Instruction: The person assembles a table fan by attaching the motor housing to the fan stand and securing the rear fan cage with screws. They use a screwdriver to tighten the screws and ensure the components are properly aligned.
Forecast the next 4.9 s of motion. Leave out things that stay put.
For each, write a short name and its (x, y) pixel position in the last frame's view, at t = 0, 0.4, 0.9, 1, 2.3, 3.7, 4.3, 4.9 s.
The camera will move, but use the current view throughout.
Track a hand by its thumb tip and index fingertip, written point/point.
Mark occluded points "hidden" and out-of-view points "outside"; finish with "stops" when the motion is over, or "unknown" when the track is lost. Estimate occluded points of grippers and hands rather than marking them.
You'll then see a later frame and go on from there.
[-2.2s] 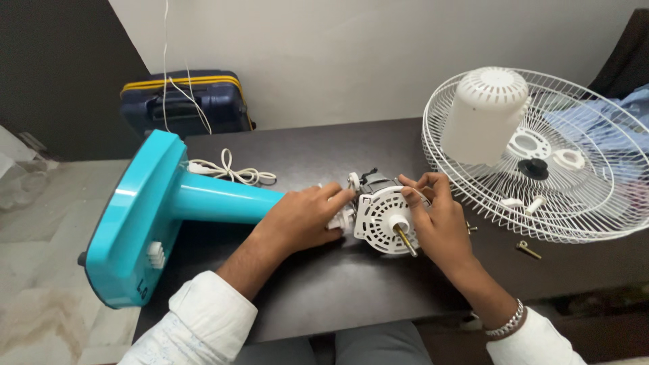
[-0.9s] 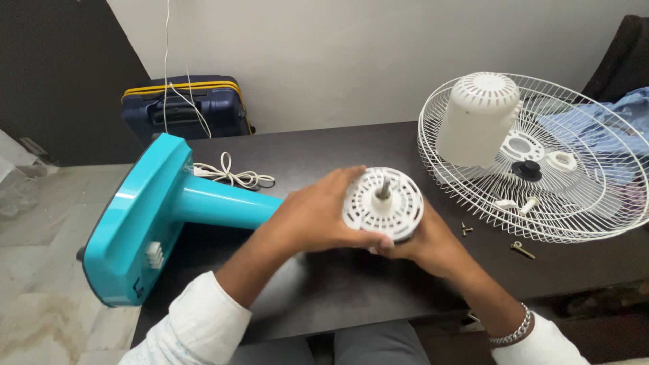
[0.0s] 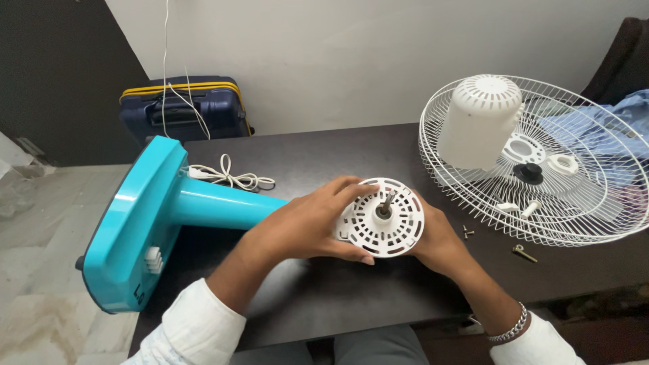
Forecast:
white wire fan cage holding loose parts: (536, 161) (536, 161) (536, 161) (536, 161) (536, 161) (541, 147) stops
left hand: (367, 266)/(375, 188) (370, 260)/(375, 185) (359, 255)/(373, 193) (361, 260)/(375, 198) (357, 244)/(367, 192) (352, 246)/(365, 194) (352, 248)/(366, 196) (355, 251)/(368, 202)
right hand: (384, 239)/(389, 194) (384, 244)/(389, 197) (384, 240)/(391, 194) (385, 234)/(390, 194) (453, 234)/(443, 208) (534, 223)/(546, 214) (470, 220)/(479, 200) (442, 191)/(437, 181)

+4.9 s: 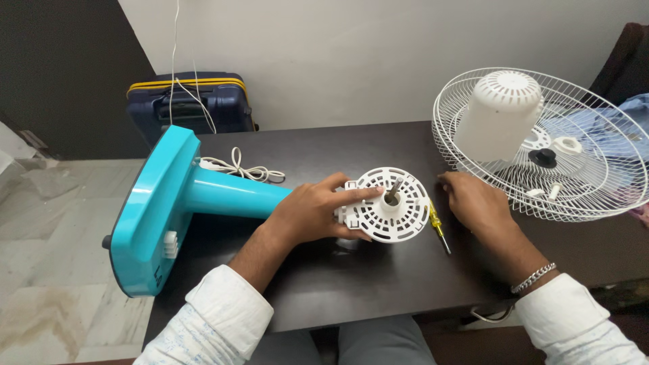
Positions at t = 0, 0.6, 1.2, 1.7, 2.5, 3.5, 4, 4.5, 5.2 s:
small metal screw: hidden hidden hidden hidden (473, 179) (460, 193) (451, 202) (466, 233) (466, 233)
right hand: (449, 186)/(444, 177) (461, 190)/(450, 182) (488, 207)/(489, 201) (500, 200)/(514, 187) (533, 208)/(552, 192) (465, 193)/(469, 178) (466, 206)/(453, 197) (529, 202)/(545, 172) (527, 234)/(533, 224)

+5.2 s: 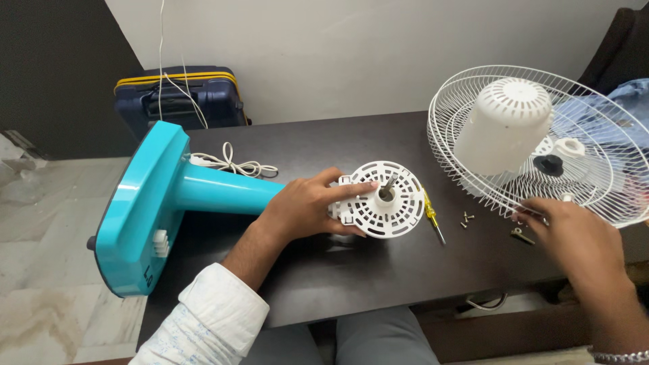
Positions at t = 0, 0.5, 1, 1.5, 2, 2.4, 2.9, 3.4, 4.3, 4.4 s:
round white perforated motor plate: (384, 200) (385, 199) (386, 199) (387, 203) (386, 208) (386, 211) (388, 212) stops
small metal screw: (463, 225) (463, 225) (462, 227) (424, 224) (414, 230) (414, 232) (413, 229) stops
left hand: (362, 236)/(376, 187) (360, 238)/(375, 186) (360, 238)/(367, 182) (357, 239)/(366, 191) (354, 238)/(368, 194) (352, 236)/(362, 198) (351, 239)/(363, 202) (353, 256)/(365, 174) (354, 245)/(357, 187) (355, 246)/(356, 189)
right hand: (522, 225)/(528, 215) (471, 236)/(475, 222) (462, 234)/(468, 226) (432, 228)/(429, 223) (420, 235)/(419, 227) stops

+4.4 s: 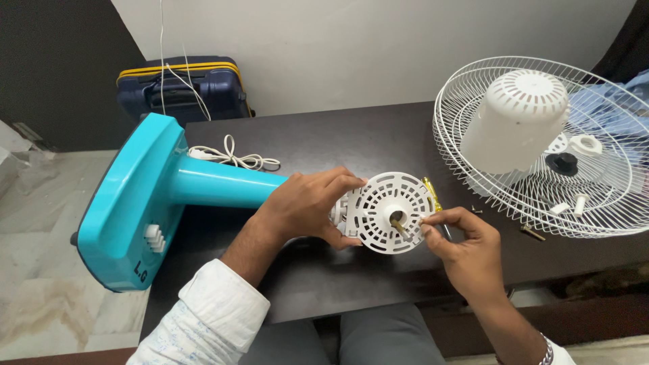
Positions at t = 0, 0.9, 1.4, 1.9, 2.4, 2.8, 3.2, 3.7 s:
round white perforated motor plate: (393, 213) (393, 214) (392, 213) (383, 176) (385, 187) (387, 198) stops
small metal screw: (420, 222) (421, 228) (418, 228) (424, 202) hidden hidden hidden hidden
left hand: (356, 242)/(357, 184) (359, 246)/(358, 185) (356, 242)/(351, 184) (361, 215)/(341, 159) (359, 224)/(342, 165) (356, 232)/(347, 172) (367, 251)/(367, 153) (380, 248)/(374, 158)
right hand: (425, 229)/(425, 220) (426, 234)/(428, 227) (422, 234)/(425, 227) (440, 207)/(428, 200) (387, 234)/(397, 166) (381, 223)/(387, 174) (386, 214)/(390, 172) (383, 218)/(389, 175)

